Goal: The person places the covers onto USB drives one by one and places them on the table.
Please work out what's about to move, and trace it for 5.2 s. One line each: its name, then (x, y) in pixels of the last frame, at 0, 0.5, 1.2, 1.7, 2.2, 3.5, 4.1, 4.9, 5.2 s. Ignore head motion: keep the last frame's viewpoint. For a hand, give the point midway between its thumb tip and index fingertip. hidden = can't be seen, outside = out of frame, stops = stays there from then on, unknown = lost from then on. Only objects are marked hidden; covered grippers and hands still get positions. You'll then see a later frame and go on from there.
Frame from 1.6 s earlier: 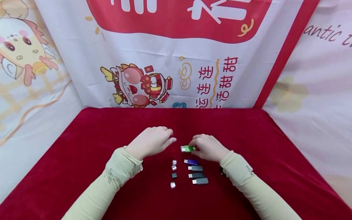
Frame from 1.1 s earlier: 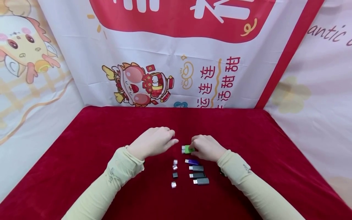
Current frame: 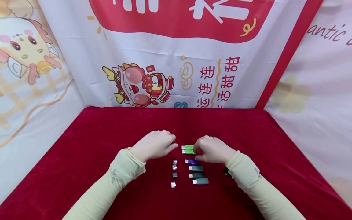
purple USB drive: (192, 162) (192, 162) (191, 162) (191, 162) (191, 162) (194, 160) (194, 152) (195, 147) (195, 146)
left hand: (171, 147) (172, 148) (172, 149) (172, 150) (173, 151) (172, 153) (171, 158) (172, 161) (172, 161)
right hand: (192, 155) (190, 159) (189, 161) (189, 162) (190, 163) (192, 163) (193, 155) (194, 149) (193, 150)

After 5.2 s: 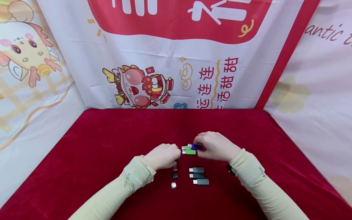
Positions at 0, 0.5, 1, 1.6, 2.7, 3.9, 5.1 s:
clear USB cap: hidden hidden hidden (178, 144) (183, 148) (184, 149) (186, 144)
left hand: (172, 161) (174, 161) (174, 157) (175, 147) (178, 149) (179, 150) (181, 145)

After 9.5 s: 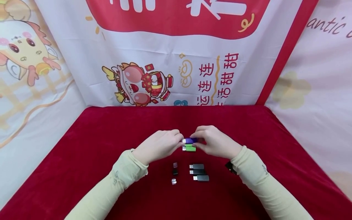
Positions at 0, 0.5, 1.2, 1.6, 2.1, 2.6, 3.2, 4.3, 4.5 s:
purple USB drive: (190, 141) (189, 144) (190, 152) stops
clear USB cap: (184, 141) (184, 144) (185, 152) stops
left hand: (178, 143) (177, 146) (174, 146) (174, 147) (175, 148) (174, 148) (172, 149) stops
right hand: (189, 143) (189, 145) (189, 153) (189, 153) (188, 152) (195, 154) (193, 165) stops

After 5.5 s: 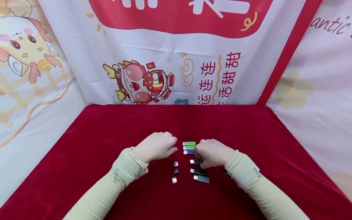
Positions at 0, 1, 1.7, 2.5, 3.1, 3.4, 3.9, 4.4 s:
gray USB drive: (197, 161) (199, 148) (201, 144) (201, 145) (202, 144) (199, 142) (196, 142) (195, 142)
clear USB cap: (175, 164) (175, 164) hidden hidden hidden (182, 143) stops
left hand: (171, 149) (171, 159) (173, 163) (177, 162) (179, 149) (179, 144) stops
right hand: (197, 164) (197, 152) (199, 147) (199, 147) (200, 147) (198, 145) (194, 145) (194, 146)

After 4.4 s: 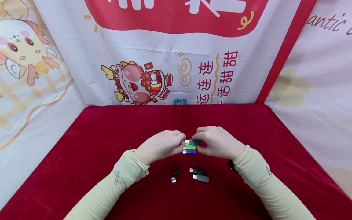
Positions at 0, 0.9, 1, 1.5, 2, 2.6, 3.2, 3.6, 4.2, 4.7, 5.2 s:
right hand: (192, 146) (191, 148) (191, 148) (191, 146) (193, 144) (192, 143) (191, 140) stops

